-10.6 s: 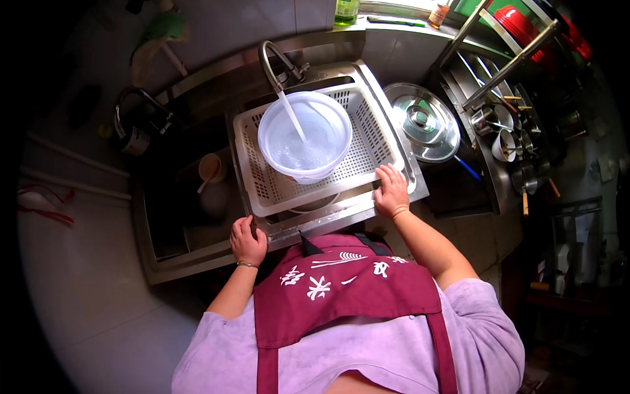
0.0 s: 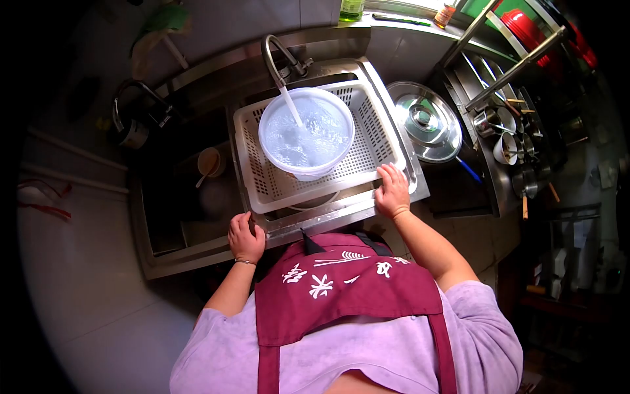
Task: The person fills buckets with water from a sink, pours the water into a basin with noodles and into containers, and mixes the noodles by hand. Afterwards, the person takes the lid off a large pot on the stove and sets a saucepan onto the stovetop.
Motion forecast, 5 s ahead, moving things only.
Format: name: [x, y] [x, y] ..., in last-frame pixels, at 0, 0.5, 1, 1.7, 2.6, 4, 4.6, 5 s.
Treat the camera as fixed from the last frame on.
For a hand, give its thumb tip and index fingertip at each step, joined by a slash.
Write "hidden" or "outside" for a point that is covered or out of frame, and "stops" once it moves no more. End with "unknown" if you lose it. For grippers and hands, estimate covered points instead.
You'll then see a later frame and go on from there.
translucent white plastic bucket: [306, 132] [306, 132] [306, 132] [306, 132] [306, 132] [326, 129] [490, 181] [545, 275]

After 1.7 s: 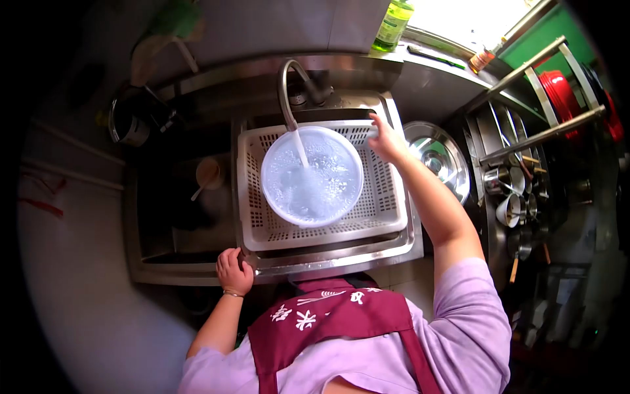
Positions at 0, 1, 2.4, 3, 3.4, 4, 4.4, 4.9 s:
translucent white plastic bucket: [312, 176] [312, 176] [334, 184] [483, 291] [513, 353] [536, 359] [552, 340] [569, 313]
left hand: [244, 263]/[238, 250] [242, 260]/[236, 247] [273, 169]/[285, 177] [471, 252]/[462, 266] [519, 326]/[518, 329] [549, 335]/[547, 339] [566, 320]/[564, 322] [576, 297]/[575, 299]
right hand: [372, 139]/[373, 117] [322, 89]/[326, 86] [382, 178]/[377, 180] [518, 300]/[506, 298] [522, 373]/[515, 371] [534, 381]/[533, 374] [550, 362]/[548, 357] [570, 327]/[568, 323]

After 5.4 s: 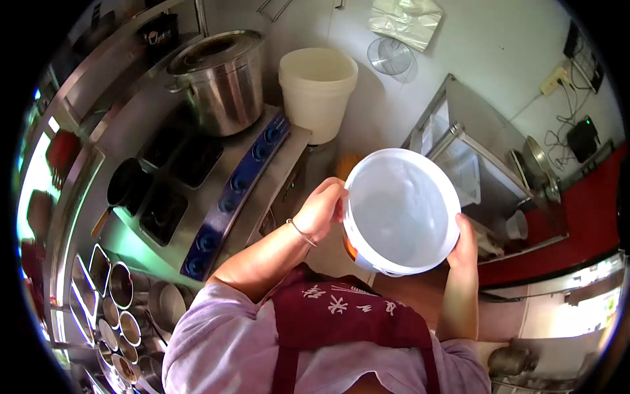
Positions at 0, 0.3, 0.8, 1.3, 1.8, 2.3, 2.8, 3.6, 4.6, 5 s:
translucent white plastic bucket: [401, 213] [383, 127] [362, 74] [361, 63] [357, 60] [349, 54] [343, 40] [340, 46] [314, 229] outside
left hand: [344, 189]/[348, 194] [336, 109]/[339, 113] [321, 67]/[328, 68] [326, 63]/[333, 61] [322, 60]/[330, 62] [317, 61]/[327, 64] [312, 56]/[326, 54] [309, 53]/[319, 54] [305, 269]/[281, 265] outside
right hand: [460, 216]/[446, 209] [433, 127]/[422, 127] [402, 54]/[396, 59] [391, 32]/[385, 38] [375, 18]/[371, 26] [351, 13]/[350, 19] [331, 5]/[332, 8] [359, 15]/[357, 21] [341, 203]/[342, 207] [289, 379]/[291, 371]

